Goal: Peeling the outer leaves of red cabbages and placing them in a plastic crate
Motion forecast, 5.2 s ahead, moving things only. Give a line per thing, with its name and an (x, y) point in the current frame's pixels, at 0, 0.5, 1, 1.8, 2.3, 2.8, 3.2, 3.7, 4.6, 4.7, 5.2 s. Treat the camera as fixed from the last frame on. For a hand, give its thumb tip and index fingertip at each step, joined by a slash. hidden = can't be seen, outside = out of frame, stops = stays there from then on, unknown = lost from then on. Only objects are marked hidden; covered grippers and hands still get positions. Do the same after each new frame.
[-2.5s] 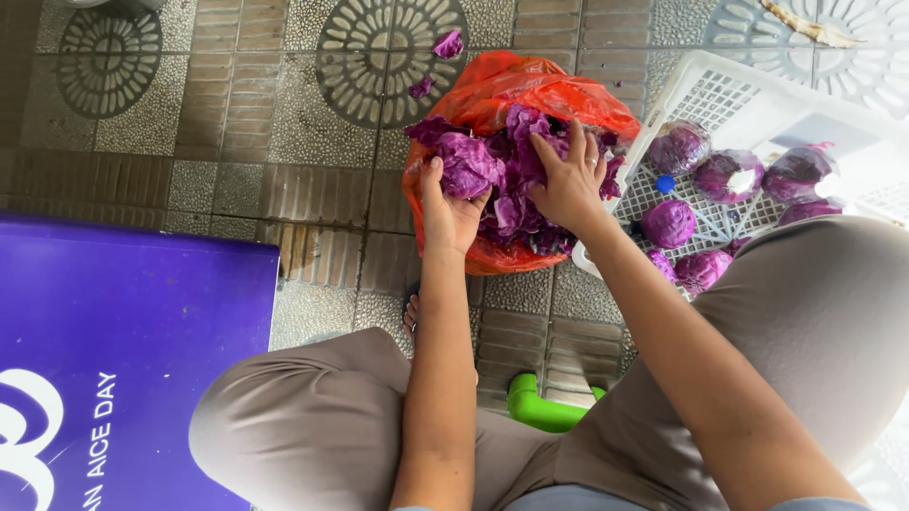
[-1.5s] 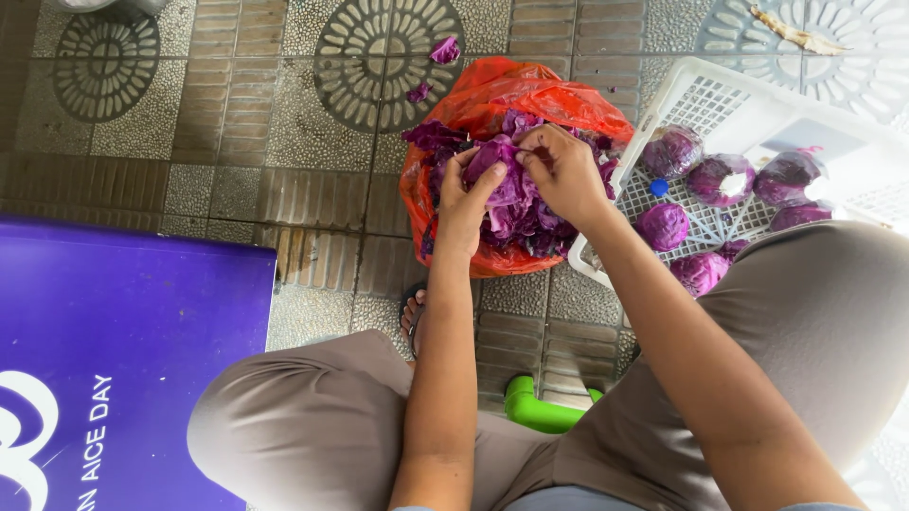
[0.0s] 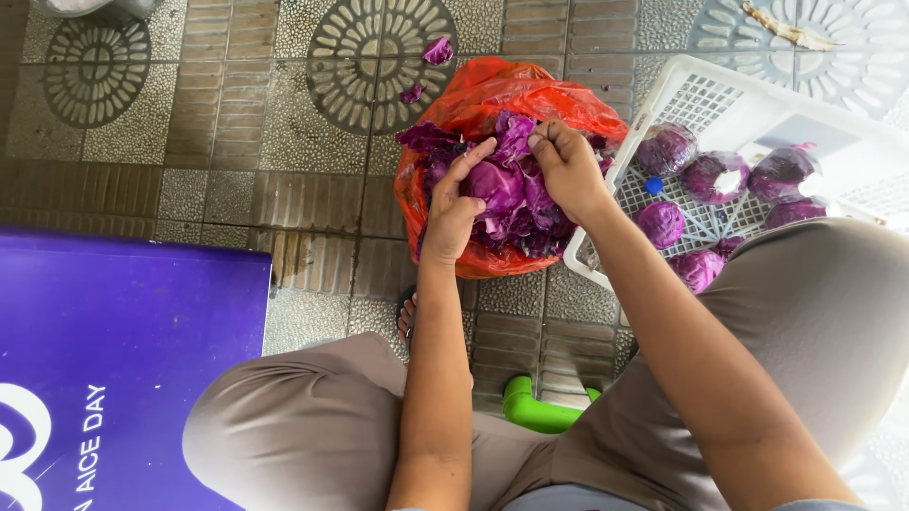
small red cabbage: (493, 186) (486, 175) (496, 171) (484, 184) (464, 170) (467, 179) (485, 186) (492, 197) (493, 173) (494, 171) (486, 165)
left hand: (487, 206)/(494, 142) (479, 191)/(467, 141) (517, 166)/(479, 153) (473, 197)/(487, 141) (452, 177)/(463, 134) (453, 193)/(461, 143) (484, 205)/(495, 148) (500, 219)/(496, 148) (521, 192)/(486, 139) (528, 195)/(491, 138) (515, 192)/(476, 130)
right hand: (536, 142)/(528, 152) (517, 165)/(513, 147) (535, 154)/(533, 145) (571, 135)/(565, 132) (538, 148)/(511, 141) (510, 191)/(514, 176) (501, 186)/(498, 152) (525, 185)/(512, 164) (532, 155)/(509, 145) (529, 149)/(513, 146) (553, 141)/(548, 127)

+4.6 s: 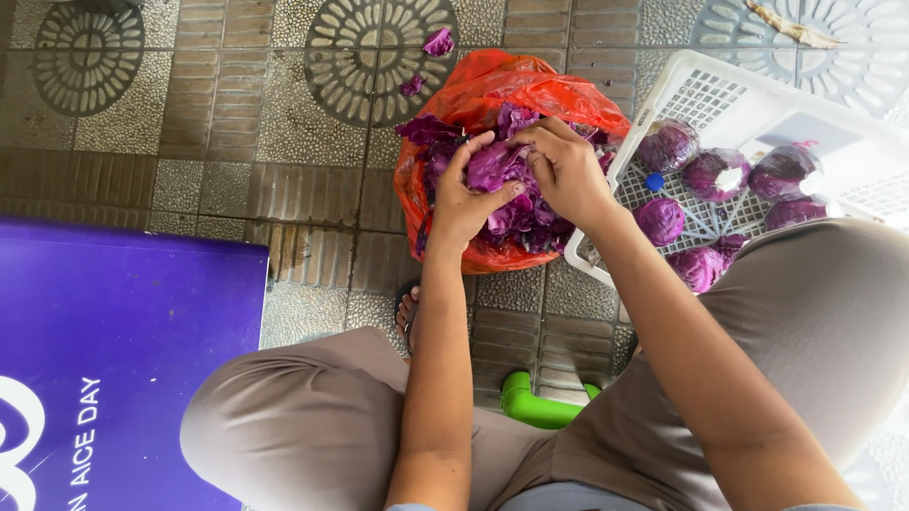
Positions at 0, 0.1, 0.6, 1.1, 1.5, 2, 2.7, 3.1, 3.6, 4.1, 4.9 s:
small red cabbage: (496, 168) (497, 165) (490, 159) (500, 156) (490, 162) (467, 165) (483, 162) (490, 163) (497, 168) (489, 151) (492, 161)
left hand: (524, 187)/(489, 133) (531, 190)/(495, 132) (518, 187)/(480, 123) (530, 181)/(480, 112) (513, 188)/(482, 131) (460, 164)/(458, 151) (488, 188)/(464, 123) (519, 170)/(476, 130) (499, 187)/(484, 141) (511, 170)/(477, 132) (526, 159)/(469, 135)
right hand: (535, 150)/(512, 140) (532, 144)/(516, 140) (556, 136)/(552, 122) (522, 160)/(518, 128) (534, 163)/(521, 137) (515, 177)/(507, 141) (509, 168)/(519, 157) (526, 168)/(520, 151) (548, 141)/(562, 131) (506, 163)/(515, 129) (545, 160)/(533, 151)

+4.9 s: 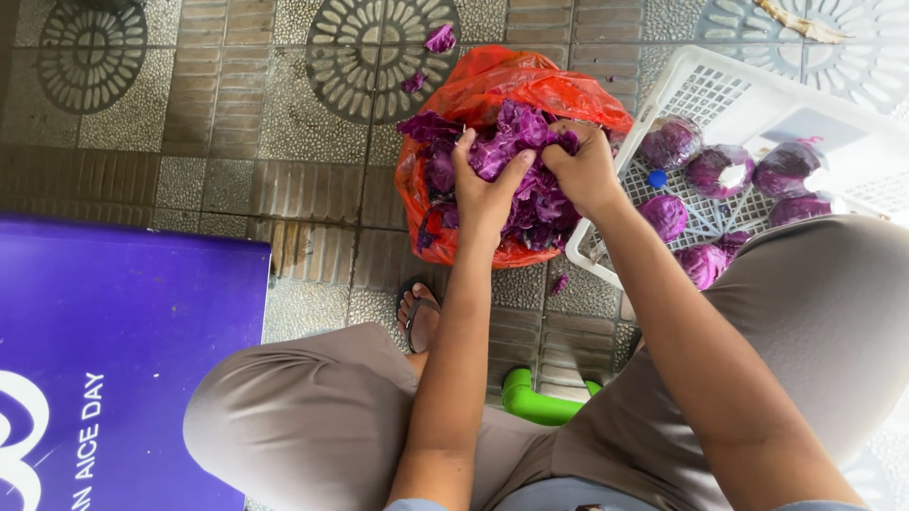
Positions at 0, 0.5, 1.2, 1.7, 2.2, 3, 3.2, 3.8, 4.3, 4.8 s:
small red cabbage: (494, 156) (521, 188) (508, 193) (514, 195) (514, 203) (513, 204) (517, 208) (518, 215) (515, 212) (522, 200)
left hand: (528, 154)/(471, 130) (536, 202)/(526, 148) (529, 224)/(501, 136) (523, 226)/(506, 133) (516, 239)/(515, 142) (518, 237)/(515, 142) (529, 246)/(531, 143) (522, 248)/(531, 152) (513, 247)/(520, 145) (524, 229)/(514, 121)
right hand: (548, 155)/(535, 146) (587, 127)/(600, 127) (533, 183)/(522, 159) (542, 155)/(531, 142) (528, 195)/(524, 166) (535, 210)/(525, 169) (545, 208)/(524, 177) (536, 207)/(527, 183) (529, 207)/(514, 182) (533, 169)/(532, 166)

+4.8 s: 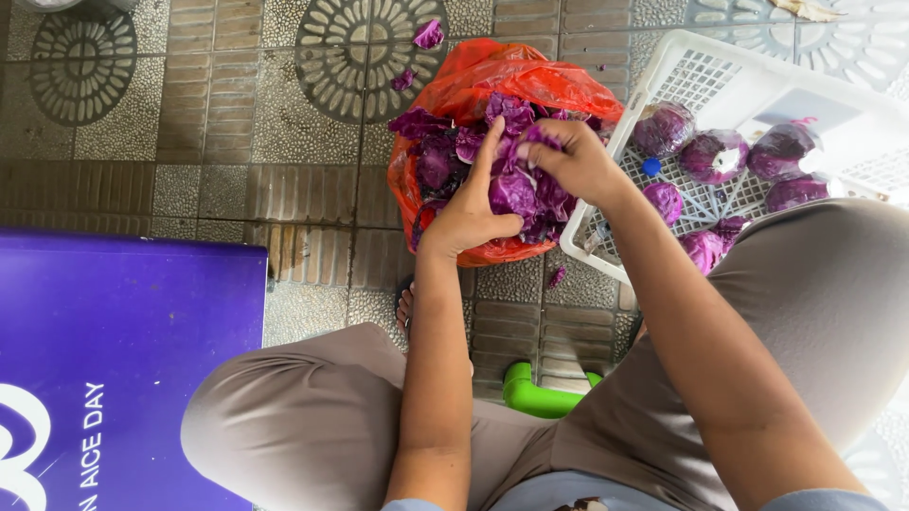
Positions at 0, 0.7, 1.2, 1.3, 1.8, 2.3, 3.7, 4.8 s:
small red cabbage: (511, 193) (477, 155) (509, 148) (511, 150) (535, 159) (553, 163) (547, 163) (547, 148)
left hand: (515, 222)/(500, 114) (508, 166)/(460, 111) (527, 172)/(499, 108) (527, 180)/(504, 118) (525, 164)/(527, 142) (519, 167)/(521, 158) (528, 158)/(521, 141) (515, 158)/(494, 142)
right hand: (522, 161)/(521, 158) (505, 178)/(527, 129) (508, 165)/(506, 115) (520, 168)/(517, 108) (540, 176)/(526, 131) (550, 178)/(542, 150) (556, 199)/(533, 121) (527, 192)/(536, 111)

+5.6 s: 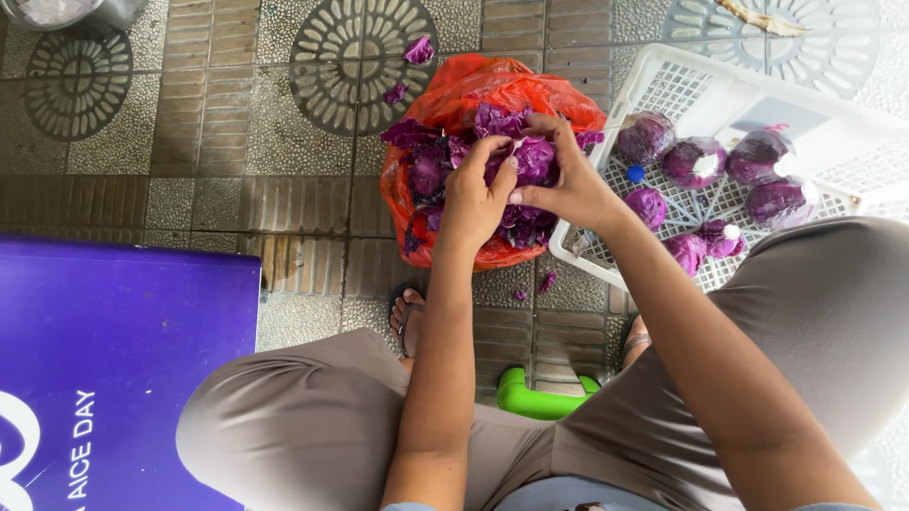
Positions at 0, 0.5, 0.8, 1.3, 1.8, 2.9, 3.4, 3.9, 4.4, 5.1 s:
small red cabbage: (533, 162) (531, 168) (531, 173) (539, 175) (541, 170) (549, 162) (547, 147) (545, 148) (543, 147) (530, 155)
left hand: (511, 161)/(508, 136) (506, 160)/(513, 145) (500, 165)/(505, 154) (520, 168)/(523, 160) (508, 169)/(507, 162) (500, 159)/(504, 153) (524, 158)/(513, 137) (544, 166)/(523, 161) (505, 166)/(505, 147) (496, 164)/(501, 160)
right hand: (510, 199)/(526, 120) (517, 202)/(519, 137) (522, 205)/(520, 145) (529, 149)/(539, 128) (528, 162)/(529, 141) (564, 138)/(539, 136) (571, 110)/(546, 116) (562, 116)/(551, 133) (575, 107)/(537, 134) (550, 118)/(524, 124)

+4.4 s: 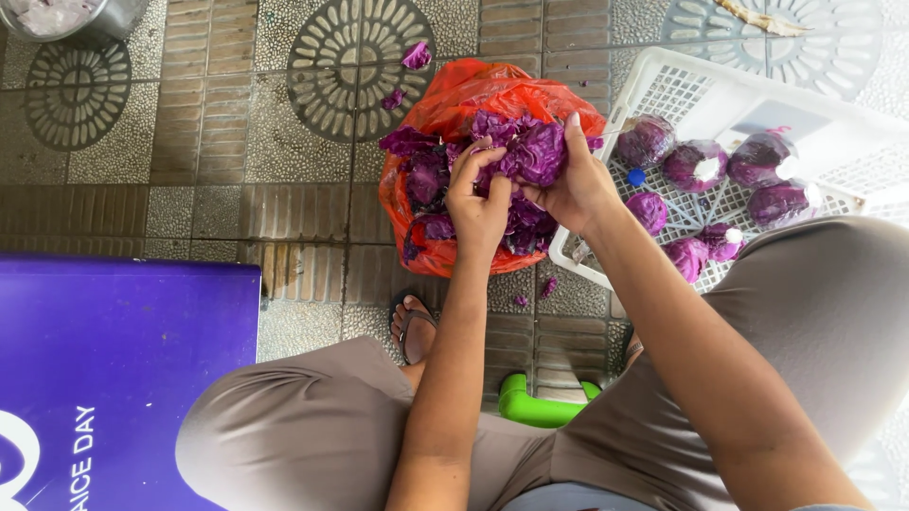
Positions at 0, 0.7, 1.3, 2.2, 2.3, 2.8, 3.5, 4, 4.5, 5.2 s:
small red cabbage: (540, 153) (527, 162) (534, 158) (551, 154) (551, 152) (537, 153) (474, 163) (495, 169) (477, 152) (459, 143)
black-handled knife: hidden hidden hidden hidden hidden hidden (594, 244) (596, 234) (586, 121) (518, 195)
left hand: (501, 173)/(501, 154) (492, 172)/(497, 167) (532, 175)/(507, 168) (485, 172)/(485, 164) (496, 193)/(495, 173) (512, 168)/(500, 141) (446, 163)/(466, 152) (472, 168)/(489, 150) (439, 154)/(474, 136) (458, 158)/(441, 125)
right hand: (571, 113)/(533, 140) (546, 125)/(520, 130) (542, 133)/(524, 130) (583, 116)/(535, 138) (580, 118)/(532, 138) (574, 111)/(522, 130) (617, 215)/(622, 218) (593, 249)/(583, 235) (592, 159)/(582, 150) (505, 201)/(500, 135)

